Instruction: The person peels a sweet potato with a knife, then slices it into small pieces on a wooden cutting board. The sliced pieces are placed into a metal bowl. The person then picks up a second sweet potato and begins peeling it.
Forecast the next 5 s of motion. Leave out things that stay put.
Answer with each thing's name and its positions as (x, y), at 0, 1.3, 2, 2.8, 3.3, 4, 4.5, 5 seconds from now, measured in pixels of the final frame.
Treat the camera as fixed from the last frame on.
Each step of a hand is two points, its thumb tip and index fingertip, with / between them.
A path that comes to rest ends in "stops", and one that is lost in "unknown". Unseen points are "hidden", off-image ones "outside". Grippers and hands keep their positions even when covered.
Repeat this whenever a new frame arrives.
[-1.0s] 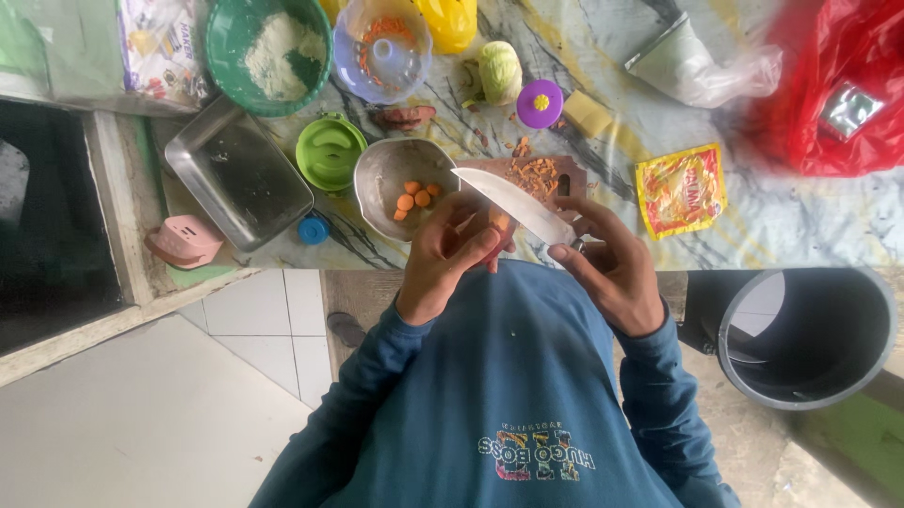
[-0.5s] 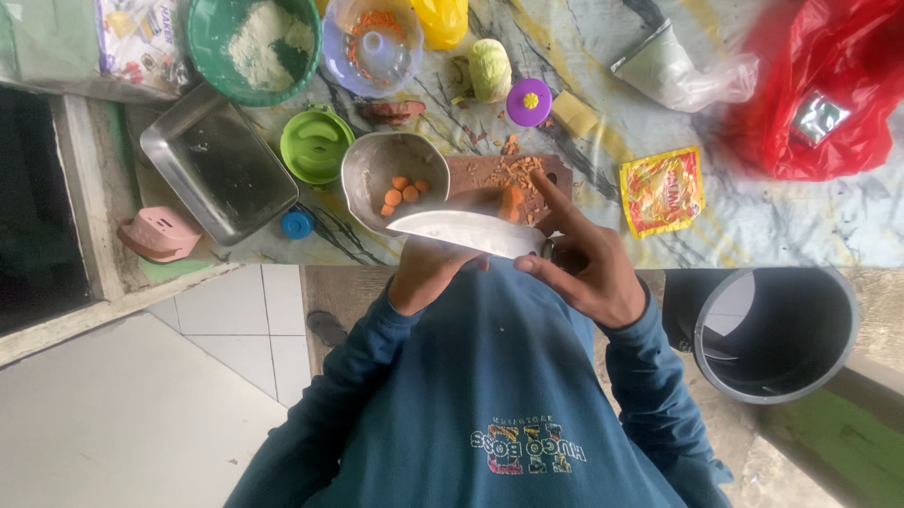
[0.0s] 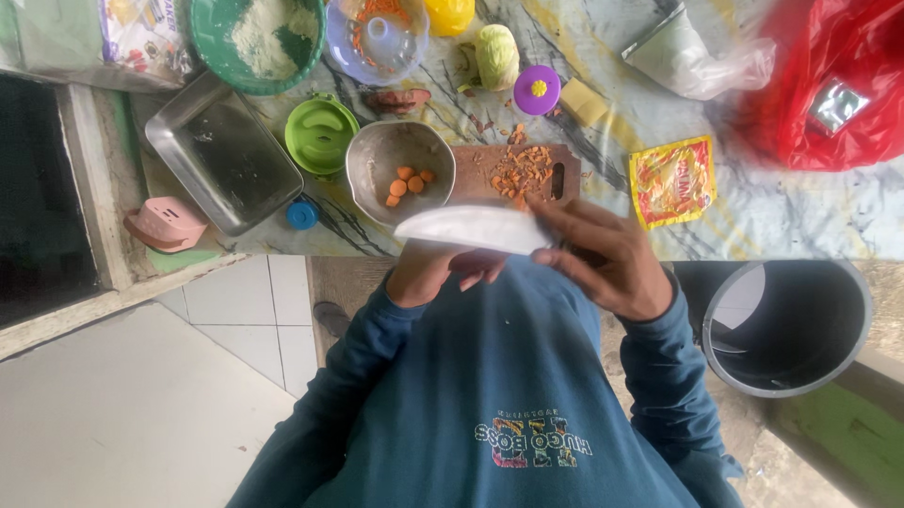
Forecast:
large kitchen knife: (497, 230) (493, 248) (544, 168) (528, 204) (491, 252) (486, 266) (473, 254) (497, 227)
partly peeled sweet potato: (486, 254) (510, 228) (490, 234) (482, 228) (499, 232) (495, 249) (490, 246) (481, 258)
left hand: (489, 231)/(517, 218) (492, 254)/(505, 211) (479, 246)/(505, 202) (452, 225)/(471, 200) (467, 243)/(482, 223) (466, 246)/(489, 231) (448, 246)/(473, 238) (480, 269)/(476, 243)
right hand: (537, 263)/(537, 193) (524, 275)/(530, 196) (565, 225)/(597, 168) (555, 245)/(564, 205) (523, 285)/(533, 205) (518, 294)/(514, 224) (508, 288)/(504, 222) (518, 269)/(511, 220)

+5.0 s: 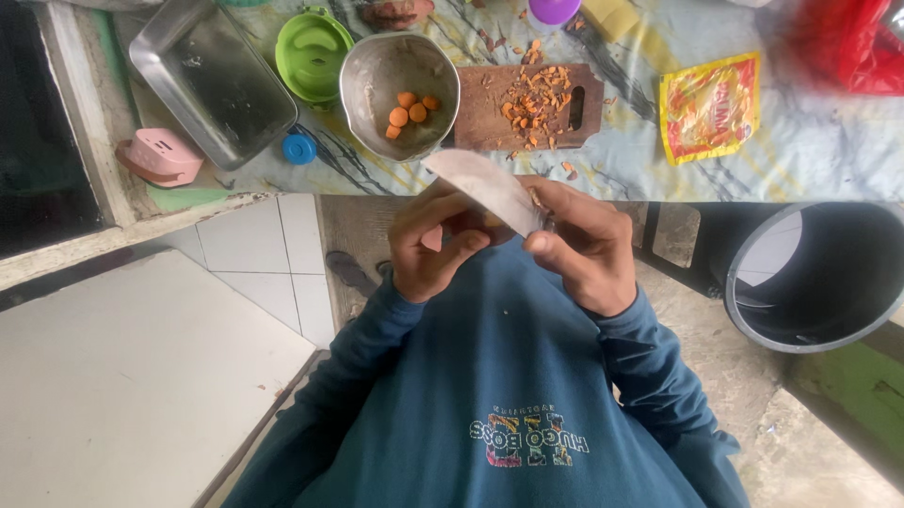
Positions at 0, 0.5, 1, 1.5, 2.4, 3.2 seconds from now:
large kitchen knife: (500, 193) (513, 164) (613, 112) (549, 125) (503, 196) (519, 221)
partly peeled sweet potato: (483, 226) (487, 214) (488, 217) (462, 174) (525, 176) (536, 198)
left hand: (481, 238)/(477, 208) (483, 229)/(487, 184) (452, 190)/(494, 181) (418, 155)/(464, 142) (483, 214)/(483, 192) (491, 218)/(504, 183)
right hand: (523, 242)/(518, 183) (543, 228)/(521, 178) (604, 184)/(548, 150) (566, 177)/(592, 146) (532, 243)/(558, 137) (559, 264)/(552, 188)

